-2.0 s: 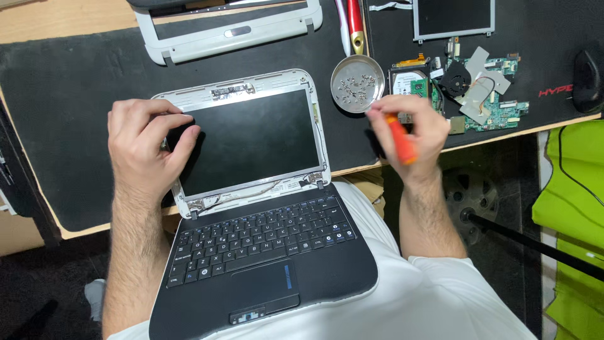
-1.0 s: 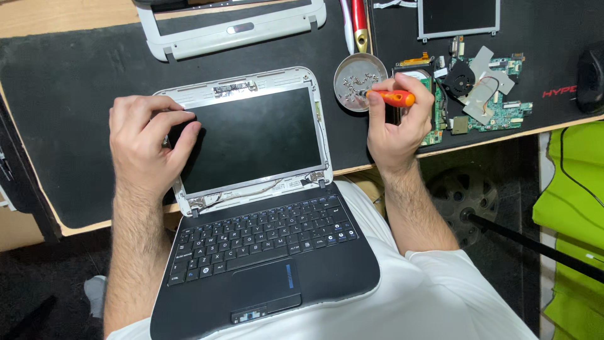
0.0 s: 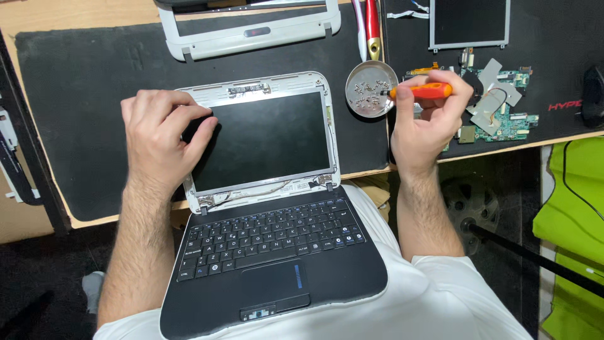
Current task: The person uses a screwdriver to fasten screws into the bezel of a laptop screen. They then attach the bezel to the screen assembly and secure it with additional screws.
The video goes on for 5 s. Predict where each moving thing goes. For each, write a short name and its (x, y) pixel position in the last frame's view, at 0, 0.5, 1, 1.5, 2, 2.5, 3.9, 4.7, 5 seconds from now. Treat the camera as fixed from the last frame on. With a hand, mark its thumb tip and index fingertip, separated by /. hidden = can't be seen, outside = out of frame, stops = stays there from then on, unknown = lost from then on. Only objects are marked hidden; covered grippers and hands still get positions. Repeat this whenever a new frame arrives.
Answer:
orange-handled screwdriver: (419, 92) (431, 93) (363, 131) (366, 128) (396, 126) (399, 94) (366, 84) (365, 86) (361, 87)
tiny silver screw: hidden hidden (319, 155) (321, 152) (351, 151) (349, 118) (321, 92) stops
left hand: (214, 112)/(204, 114) (220, 117)/(214, 116) (245, 112)/(228, 76) (250, 113)/(235, 86) (311, 126)/(308, 113) (310, 124)/(306, 115) (314, 108)/(311, 96) (320, 107)/(316, 97) (317, 109)/(317, 95)
right hand: (404, 82)/(431, 77) (424, 81)/(447, 71) (369, 123)/(378, 109) (375, 121)/(382, 107) (404, 117)/(410, 105) (404, 84)/(413, 72) (356, 78)/(377, 68) (354, 80)/(378, 62) (350, 81)/(372, 61)

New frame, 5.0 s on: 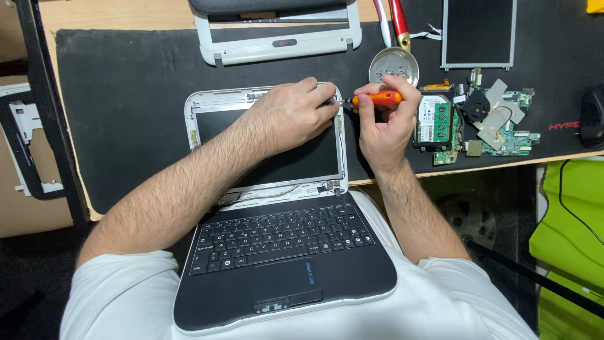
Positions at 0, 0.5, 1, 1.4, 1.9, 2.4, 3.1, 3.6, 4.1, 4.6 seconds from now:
orange-handled screwdriver: (374, 100) (357, 87) (355, 84) (355, 88) (357, 87) (352, 85) (356, 87) (362, 88) (356, 89) (361, 88)
right hand: (363, 94)/(386, 77) (344, 91)/(373, 49) (349, 89)/(371, 66) (350, 92)/(369, 72) (351, 91)/(371, 73) (345, 90)/(364, 70) (346, 89)/(367, 72) (350, 89)/(377, 75) (347, 92)/(370, 79) (350, 87)/(379, 78)

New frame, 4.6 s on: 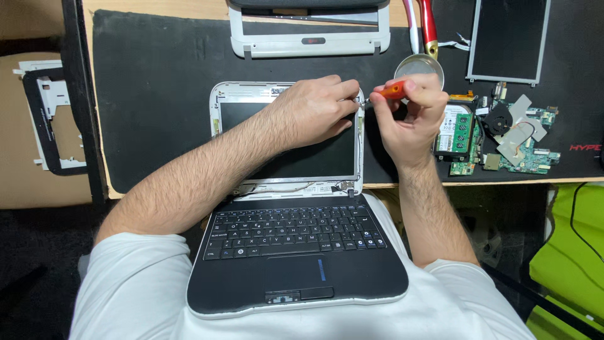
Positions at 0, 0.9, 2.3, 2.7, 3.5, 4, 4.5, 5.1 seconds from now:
orange-handled screwdriver: (388, 93) (391, 89) (383, 91) (386, 91) (387, 95) (387, 95) (384, 94) (475, 93)
right hand: (376, 91)/(408, 84) (377, 92)/(410, 79) (373, 95)/(397, 78) (374, 94)/(400, 82) (374, 94)/(402, 88) (374, 95)/(405, 86) (370, 96)/(400, 88) (466, 94)/(494, 75)

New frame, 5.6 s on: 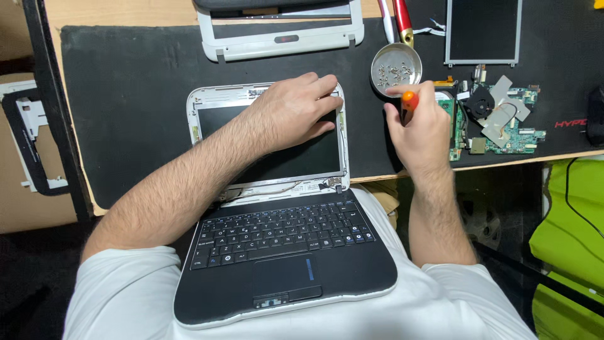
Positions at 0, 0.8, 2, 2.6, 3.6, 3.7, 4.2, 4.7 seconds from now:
orange-handled screwdriver: (409, 102) (436, 133) (407, 124) (396, 124) (322, 90) (285, 79) (240, 91) (237, 96)
round metal screw dish: (396, 70) (382, 111) stops
tiny silver screw: hidden hidden hidden hidden (271, 118) (245, 127) (224, 140) (221, 140)
left hand: (331, 125)/(333, 103) (329, 123)/(333, 105) (328, 124)/(332, 107) (327, 123)/(331, 106) (251, 126)/(249, 120) (227, 137)/(223, 134) (218, 140)/(210, 133) (217, 138)/(216, 141)
right hand: (390, 105)/(404, 95) (423, 132)/(423, 132) (393, 118)/(415, 116) (382, 118)/(402, 116) (307, 89)/(347, 32) (270, 82)/(289, 30) (229, 104)/(232, 57) (225, 109)/(230, 62)

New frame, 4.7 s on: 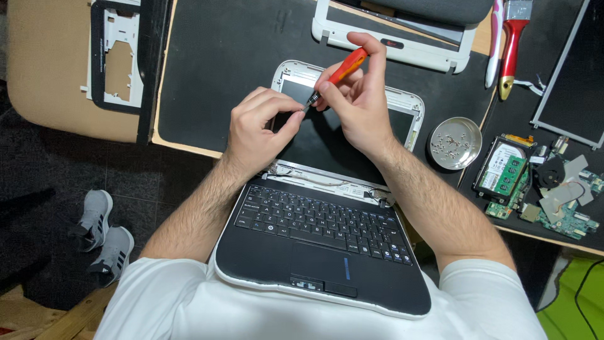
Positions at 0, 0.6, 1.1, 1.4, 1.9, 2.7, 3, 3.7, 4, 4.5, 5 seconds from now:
orange-handled screwdriver: (338, 76) (334, 80) (332, 90) (329, 95) (328, 86) (268, 123) (264, 127) (262, 131) (262, 135) (254, 153) (255, 152)
left hand: (301, 109)/(300, 111) (299, 106)/(293, 110) (298, 106)/(293, 111) (298, 107)/(294, 112) (252, 125)/(246, 110) (254, 155)/(256, 133) (252, 155)/(254, 135) (253, 154)/(255, 133) (253, 154)/(256, 134) (258, 151)/(258, 132) (263, 152)/(258, 133)
right hand: (321, 84)/(346, 42) (316, 98)/(349, 48) (313, 102)/(344, 65) (312, 106)/(338, 74) (311, 104)/(338, 64) (265, 140)/(272, 97) (263, 142)/(268, 102) (261, 146)/(262, 110) (262, 149)/(261, 118) (256, 158)/(238, 151) (255, 153)/(240, 151)

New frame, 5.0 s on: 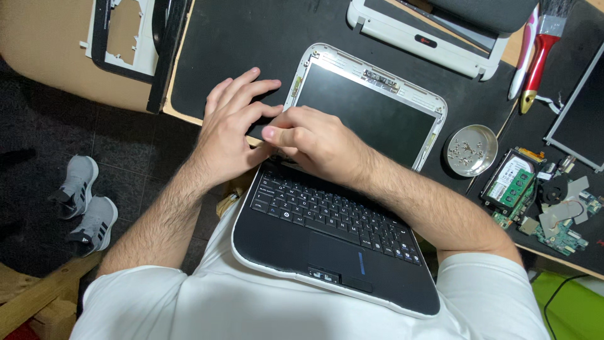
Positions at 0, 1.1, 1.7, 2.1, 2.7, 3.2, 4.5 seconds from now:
right hand: (276, 136)/(267, 131) (275, 131)/(281, 115) (275, 143)/(267, 133) (274, 141)/(269, 127) (273, 139)/(270, 130) (275, 142)/(270, 138) (276, 141)/(276, 139)

